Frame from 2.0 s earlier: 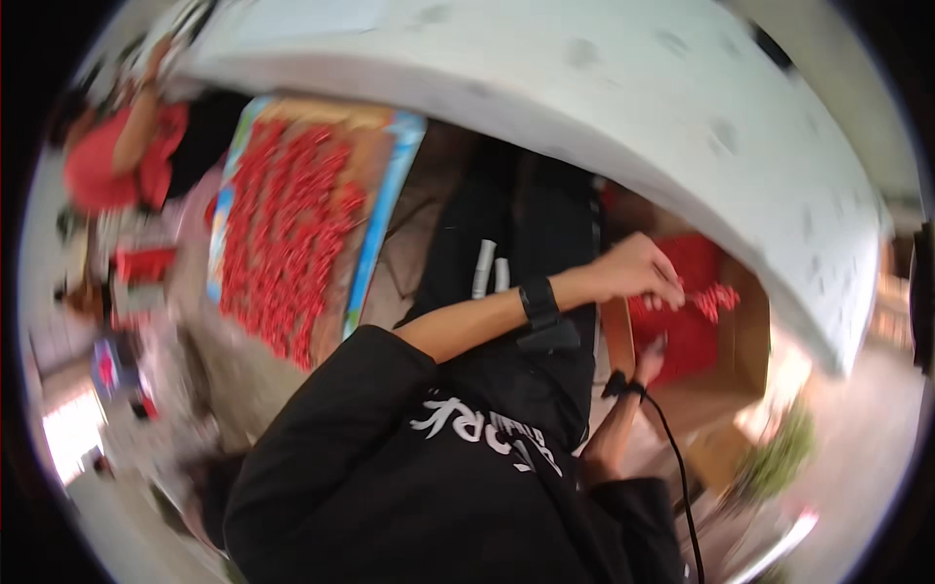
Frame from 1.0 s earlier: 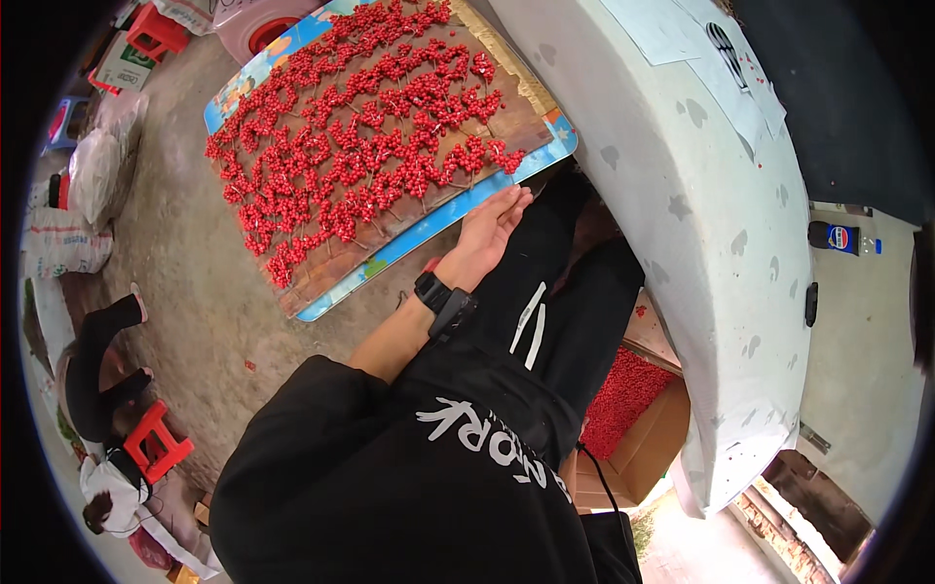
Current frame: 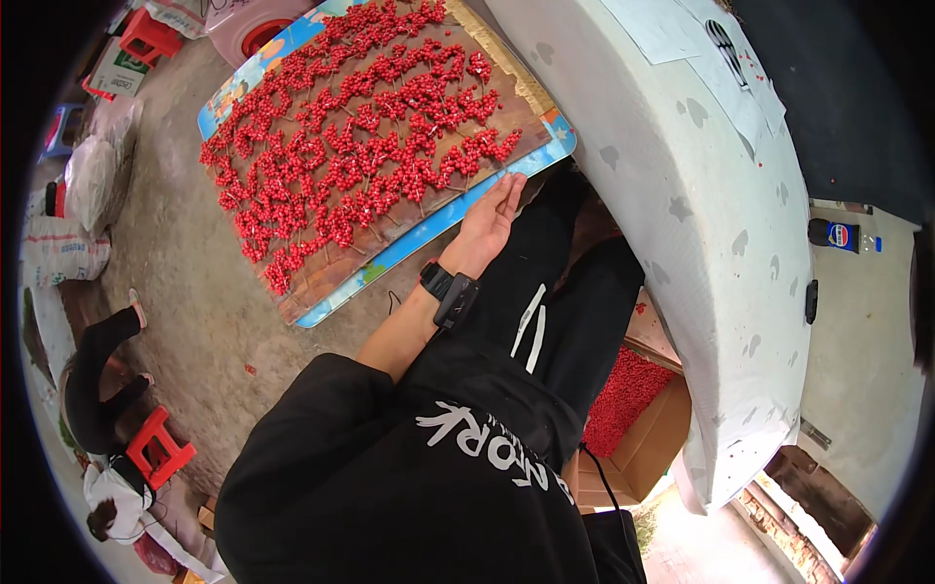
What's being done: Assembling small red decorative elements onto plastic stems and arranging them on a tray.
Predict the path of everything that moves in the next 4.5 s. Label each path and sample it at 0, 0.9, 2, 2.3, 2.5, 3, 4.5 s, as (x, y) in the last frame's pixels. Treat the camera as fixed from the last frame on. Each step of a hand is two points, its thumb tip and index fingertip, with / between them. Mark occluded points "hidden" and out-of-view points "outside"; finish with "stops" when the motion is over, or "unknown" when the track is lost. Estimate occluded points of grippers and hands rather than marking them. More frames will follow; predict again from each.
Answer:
small white scoop bowl: hidden (578, 424) hidden hidden hidden hidden (653, 461)
left hand: (502, 182)/(510, 175) (652, 205)/(657, 220) (748, 137)/(736, 161) (746, 146)/(737, 170) (754, 155)/(739, 170) outside (673, 364)/(671, 359)
right hand: (585, 408)/(584, 411) (586, 423)/(596, 429) (783, 351)/(785, 339) (782, 353)/(778, 343) (786, 353)/(782, 344) (785, 356)/(781, 346) (714, 442)/(715, 430)

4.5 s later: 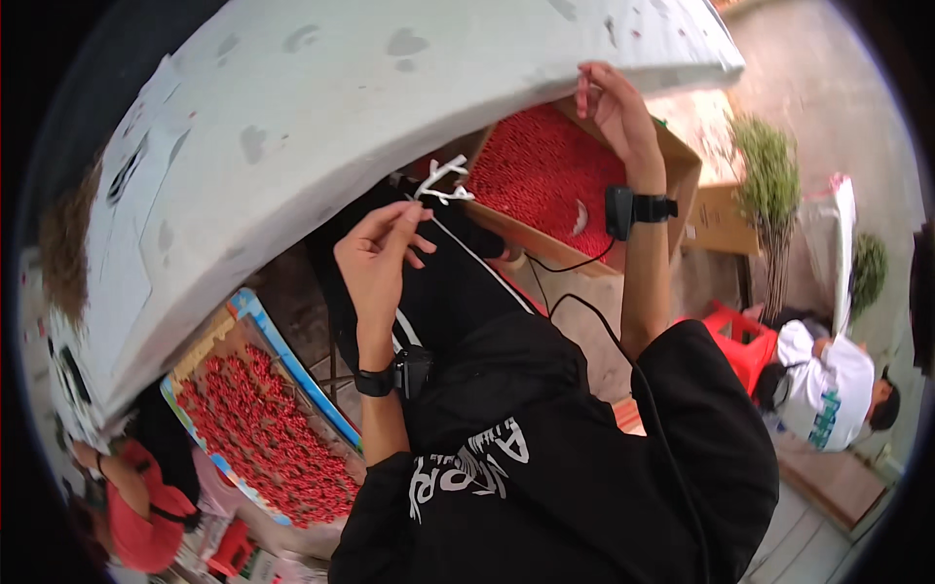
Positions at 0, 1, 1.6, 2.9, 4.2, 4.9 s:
plastic stem sprig for red berries: (444, 181) (519, 168) hidden (541, 174) (539, 172) (561, 172)
small white scoop bowl: (580, 218) hidden (585, 153) (587, 173) (576, 188) (589, 181)
left hand: (409, 210)/(413, 201) (520, 184)/(523, 193) (530, 188)/(533, 195) (529, 178)/(527, 180) (525, 179)/(527, 184) (560, 175)/(563, 178)
right hand: (599, 72)/(578, 68) (561, 204)/(567, 188) (579, 171)/(603, 148) (580, 184)/(604, 169) (561, 205)/(569, 198) (588, 191)/(597, 178)

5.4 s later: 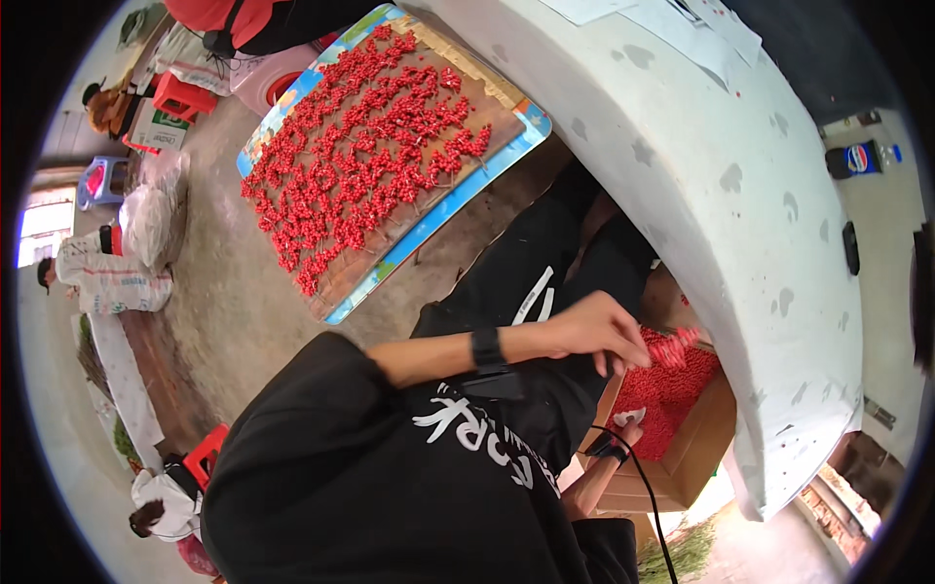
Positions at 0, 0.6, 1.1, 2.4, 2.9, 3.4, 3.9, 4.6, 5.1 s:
plastic stem sprig for red berries: (671, 347) (519, 141) (504, 133) (496, 132) (498, 124) (488, 124) stops
left hand: (641, 354)/(640, 353) (533, 166)/(537, 168) (519, 157)/(523, 160) (511, 159)/(521, 152) (496, 167)/(510, 163) (490, 168)/(505, 165) (455, 210)/(479, 215) (362, 312)/(378, 314) (360, 284)/(373, 291)
right hand: (630, 411)/(627, 409) (624, 281)/(625, 269) (597, 203)/(593, 194) (527, 150)/(524, 153) (522, 148)/(522, 145) (516, 145)/(519, 140) (647, 228)/(641, 221) (633, 287)/(631, 279) (654, 325)/(653, 315)

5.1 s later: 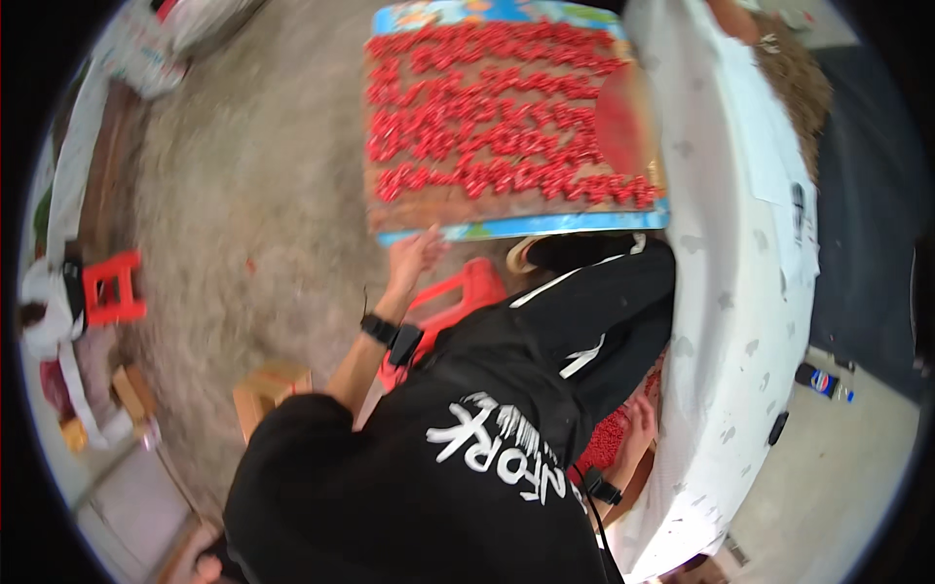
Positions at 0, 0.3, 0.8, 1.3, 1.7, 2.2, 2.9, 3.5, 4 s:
blue-edged tray board of berry sprigs: (508, 123) (508, 123) (508, 123) (508, 123) (508, 123) (508, 123) (502, 153) (506, 145) (513, 147)
left hand: (436, 230)/(440, 243) (456, 250)/(461, 262) (624, 259)/(612, 268) (663, 223)/(659, 240) (584, 189)/(587, 229) (310, 200)/(317, 208) (353, 151)/(354, 163) (347, 165)/(366, 183) (349, 163)/(368, 183)
right hand: (637, 408)/(638, 399) (594, 448)/(594, 440) (550, 460)/(552, 453) (527, 457)/(525, 447) (629, 428)/(623, 417) (652, 283)/(643, 273) (660, 154)/(654, 154) (656, 138)/(651, 148) (660, 136)/(653, 145)

